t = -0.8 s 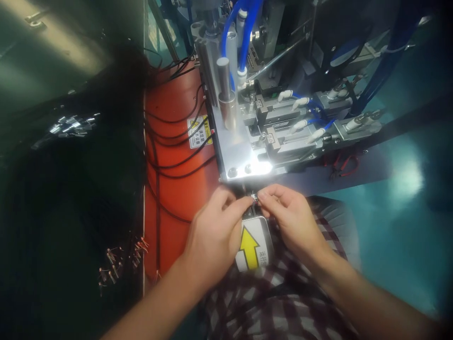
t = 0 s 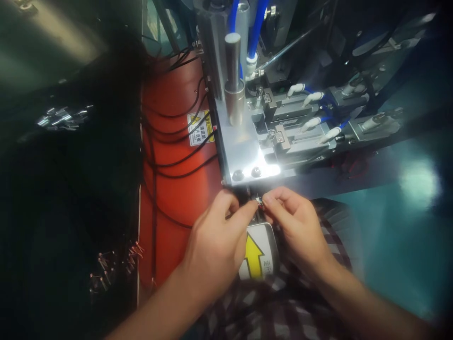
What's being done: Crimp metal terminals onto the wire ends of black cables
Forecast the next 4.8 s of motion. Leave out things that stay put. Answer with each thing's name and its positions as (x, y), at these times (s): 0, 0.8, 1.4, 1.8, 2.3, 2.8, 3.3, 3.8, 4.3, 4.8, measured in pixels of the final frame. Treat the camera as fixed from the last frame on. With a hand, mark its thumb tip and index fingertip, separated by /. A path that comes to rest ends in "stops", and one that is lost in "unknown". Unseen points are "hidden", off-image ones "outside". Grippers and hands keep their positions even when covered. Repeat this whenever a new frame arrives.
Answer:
right hand: (261, 197)/(268, 210) (270, 192)/(267, 202) (267, 193)/(267, 203) (265, 201)/(267, 209) (267, 199)/(269, 210) (265, 198)/(267, 208) (266, 197)/(268, 205) stops

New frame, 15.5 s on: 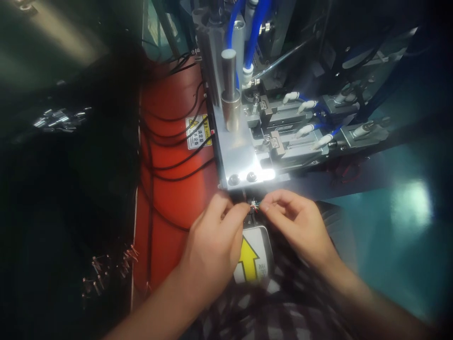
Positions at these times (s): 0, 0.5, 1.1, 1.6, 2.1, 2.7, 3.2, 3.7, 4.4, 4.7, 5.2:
right hand: (261, 205)/(263, 211) (257, 206)/(263, 215) (257, 203)/(263, 212) (259, 202)/(264, 211) (264, 207)/(264, 214) (257, 217)/(258, 223) (268, 211)/(268, 219) (264, 212)/(264, 218) (264, 209)/(266, 212) (264, 207)/(265, 208) (266, 206)/(264, 213)

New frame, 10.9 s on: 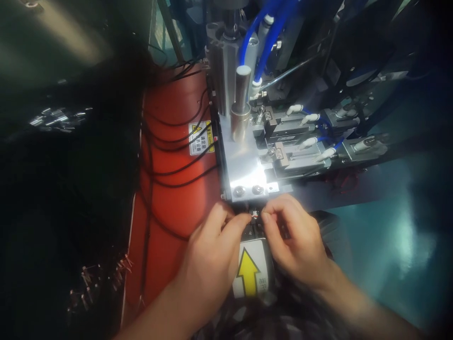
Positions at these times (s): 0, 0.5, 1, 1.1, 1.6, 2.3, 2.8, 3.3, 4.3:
right hand: (268, 217)/(266, 224) (265, 211)/(263, 218) (266, 213)/(265, 218) (265, 213)/(264, 221) (260, 210)/(262, 221) (261, 209)/(264, 220) (267, 213)/(267, 218) stops

